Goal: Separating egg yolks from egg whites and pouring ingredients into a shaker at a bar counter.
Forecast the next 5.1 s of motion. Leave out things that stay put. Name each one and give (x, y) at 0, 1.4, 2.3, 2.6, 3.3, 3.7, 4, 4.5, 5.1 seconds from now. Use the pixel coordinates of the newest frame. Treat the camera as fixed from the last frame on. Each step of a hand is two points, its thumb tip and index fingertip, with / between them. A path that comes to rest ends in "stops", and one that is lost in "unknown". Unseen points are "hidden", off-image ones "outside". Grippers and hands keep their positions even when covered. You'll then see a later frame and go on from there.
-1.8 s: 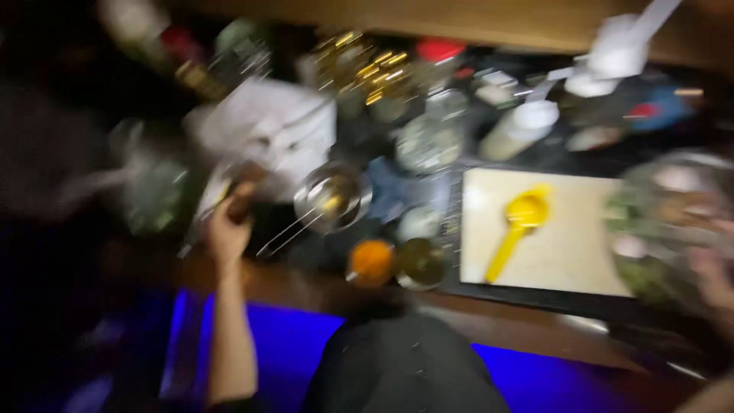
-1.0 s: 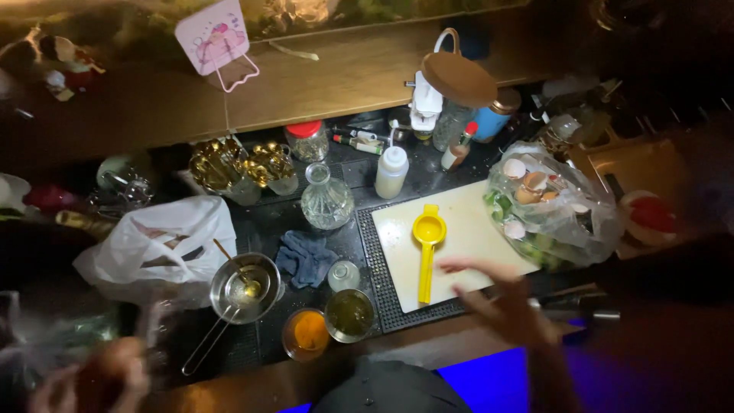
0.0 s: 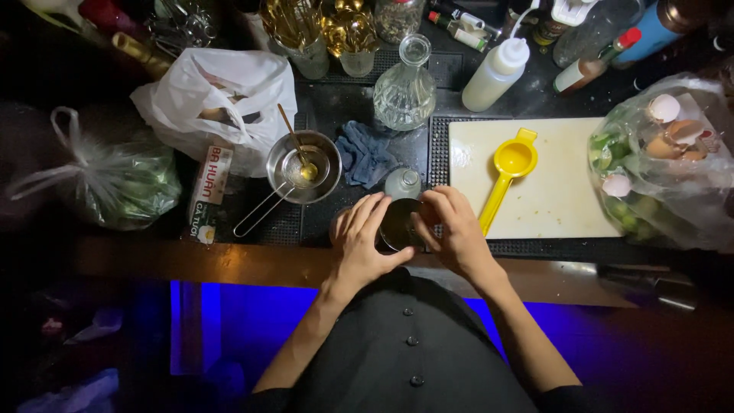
brown egg: (430, 215) (406, 218) (398, 222) (399, 222) (402, 226) stops
left hand: (411, 250)/(386, 196) (393, 222)/(400, 210) (388, 227)/(389, 209) (387, 229)/(389, 210) (399, 237)/(396, 210) (400, 232)/(397, 213) (403, 233)/(397, 208) (408, 235)/(399, 207) (401, 232)/(399, 214)
right hand: (418, 216)/(427, 194) (406, 221)/(401, 210) (399, 238)/(396, 212) (401, 236)/(395, 211) (403, 242)/(402, 215) (412, 236)/(406, 211) stops

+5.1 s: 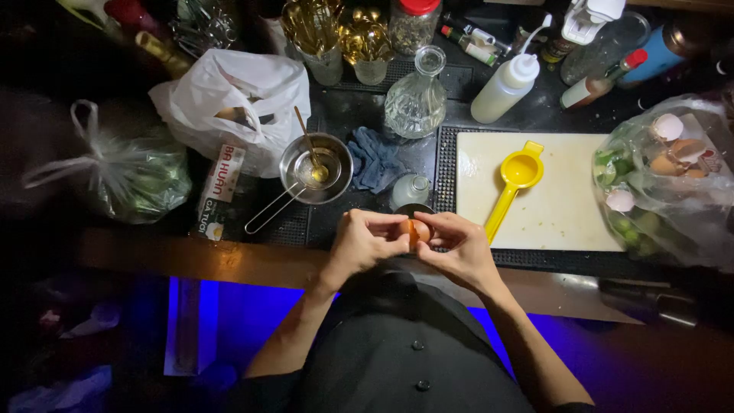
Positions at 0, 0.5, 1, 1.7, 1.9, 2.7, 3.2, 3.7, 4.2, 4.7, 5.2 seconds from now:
brown egg: (415, 233) (421, 232) (418, 235) (418, 235) (420, 238) (443, 237) (451, 238) (434, 232) (427, 233) (420, 237) (414, 233)
left hand: (409, 239)/(408, 221) (401, 230)/(405, 217) (393, 231)/(406, 223) (400, 237)/(405, 222) (403, 240)/(406, 224) (396, 235)/(398, 212) (398, 239)/(396, 210) (412, 246)/(405, 216) (409, 243)/(413, 221) (401, 243)/(409, 222) (390, 242)/(399, 220)
right hand: (418, 246)/(414, 215) (424, 245)/(423, 215) (431, 249)/(428, 219) (428, 255)/(428, 222) (430, 254)/(427, 223) (454, 254)/(454, 220) (465, 257)/(465, 219) (448, 251)/(451, 218) (438, 252)/(441, 219) (439, 257)/(440, 224) (444, 238)/(450, 210)

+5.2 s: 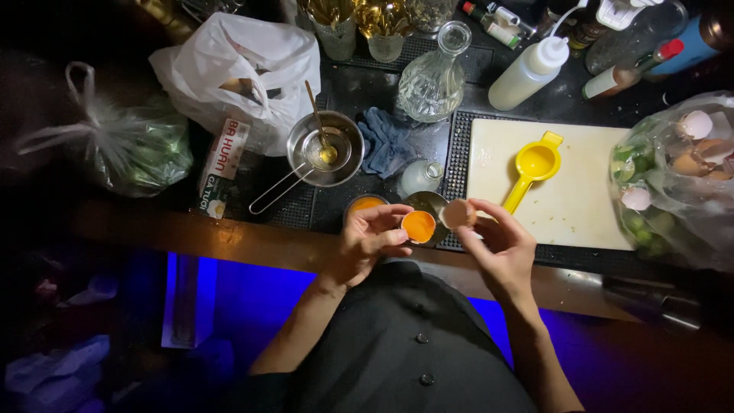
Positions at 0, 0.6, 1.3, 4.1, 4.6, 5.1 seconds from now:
brown egg: (427, 225) (364, 217) (360, 219) hidden hidden hidden
clear egg carton with printed label: (225, 168) (225, 168) (225, 168) (225, 168) (197, 158) (191, 148)
left hand: (401, 233)/(412, 210) (354, 229)/(351, 205) (348, 227)/(341, 213) (255, 223)/(255, 215) (217, 180)/(196, 163) (215, 183)/(201, 169)
right hand: (458, 232)/(466, 203) (377, 231)/(370, 203) (382, 239)/(373, 205) unknown

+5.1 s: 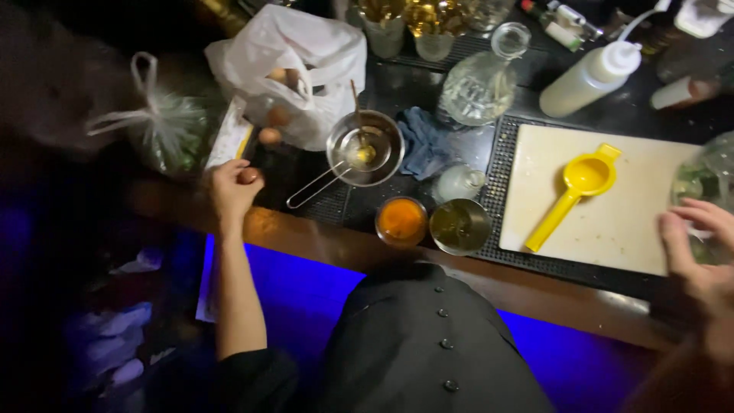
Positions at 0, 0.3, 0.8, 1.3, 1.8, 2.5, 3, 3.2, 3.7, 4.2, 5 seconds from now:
brown egg: (248, 177) (257, 191) (515, 232) (487, 230) (472, 230) (465, 230) (463, 230) (462, 231) (463, 234) stops
clear egg carton with printed label: (241, 143) (273, 165) stops
left hand: (259, 177)/(248, 164) (281, 202)/(260, 184) (471, 265)/(465, 223) (460, 262)/(453, 206) (458, 231)/(466, 216) (456, 232)/(457, 219) (458, 238)/(455, 216) (456, 237)/(455, 220) (450, 235)/(453, 222) (441, 229)/(455, 223) (438, 233)/(456, 225)

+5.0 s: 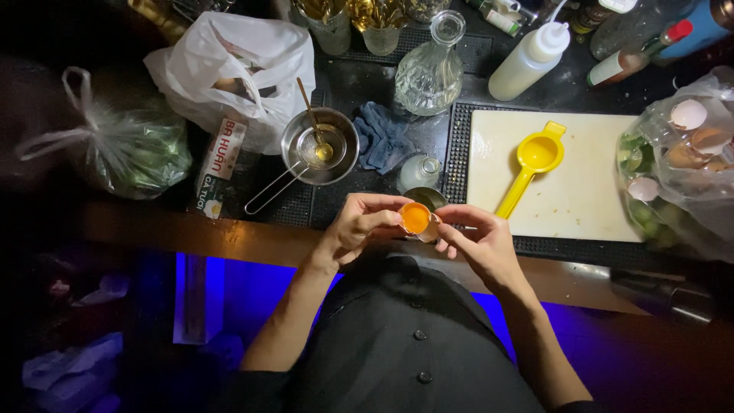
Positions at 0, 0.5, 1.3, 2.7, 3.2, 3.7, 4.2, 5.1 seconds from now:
brown egg: (420, 220) (420, 218) (425, 220) (432, 211) (433, 207) (391, 209) (344, 222) (391, 204)
left hand: (396, 217)/(413, 207) (402, 221)/(409, 203) (402, 224)/(407, 203) (397, 212)/(392, 192) (396, 214)/(391, 198) (368, 216)/(372, 201) (349, 229)/(339, 211) (366, 212)/(362, 191)
right hand: (441, 230)/(436, 216) (440, 225)/(433, 212) (449, 225)/(437, 210) (460, 213)/(447, 197) (463, 206)/(448, 191) (425, 200)/(411, 186) (364, 224)/(350, 202) (414, 200)/(413, 194)

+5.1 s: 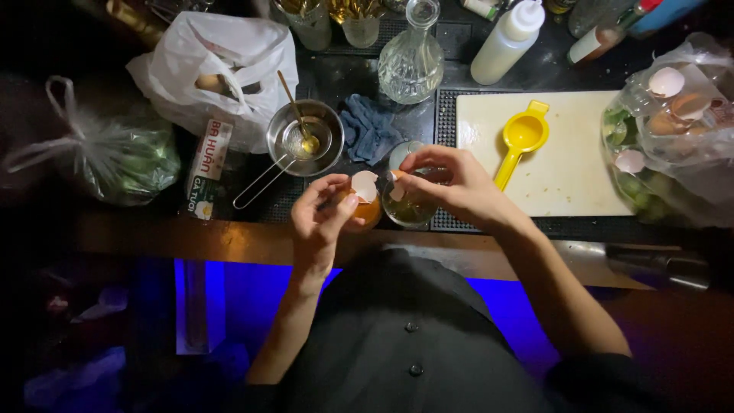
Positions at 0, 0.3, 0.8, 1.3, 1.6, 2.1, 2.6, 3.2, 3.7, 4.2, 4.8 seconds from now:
brown egg: (376, 185) (402, 184) (545, 135) (717, 108) (728, 102) hidden hidden hidden hidden hidden hidden
blue cloth: (367, 128) (367, 128) (367, 128) (367, 128) (367, 128) (369, 94) (369, 102) (370, 102) (365, 103) (346, 95) (346, 95)
left hand: (355, 199)/(350, 179) (393, 200)/(381, 180) (382, 217)/(372, 192) (344, 212)/(337, 196) (349, 213)/(345, 200) (324, 207)/(322, 200) (324, 209)/(319, 198) (329, 229)/(323, 215) (323, 226)/(317, 213) (308, 205)/(304, 196) (316, 220)/(313, 210)
right hand: (401, 183)/(401, 178) (424, 178)/(411, 173) (528, 155)/(520, 131) (712, 103)/outside (491, 94)/(479, 81) (362, 137)/(350, 122) (356, 128)/(352, 122) (393, 117)/(387, 107) (377, 102)/(365, 102) (359, 71)/(353, 78) (297, 94)/(296, 94)

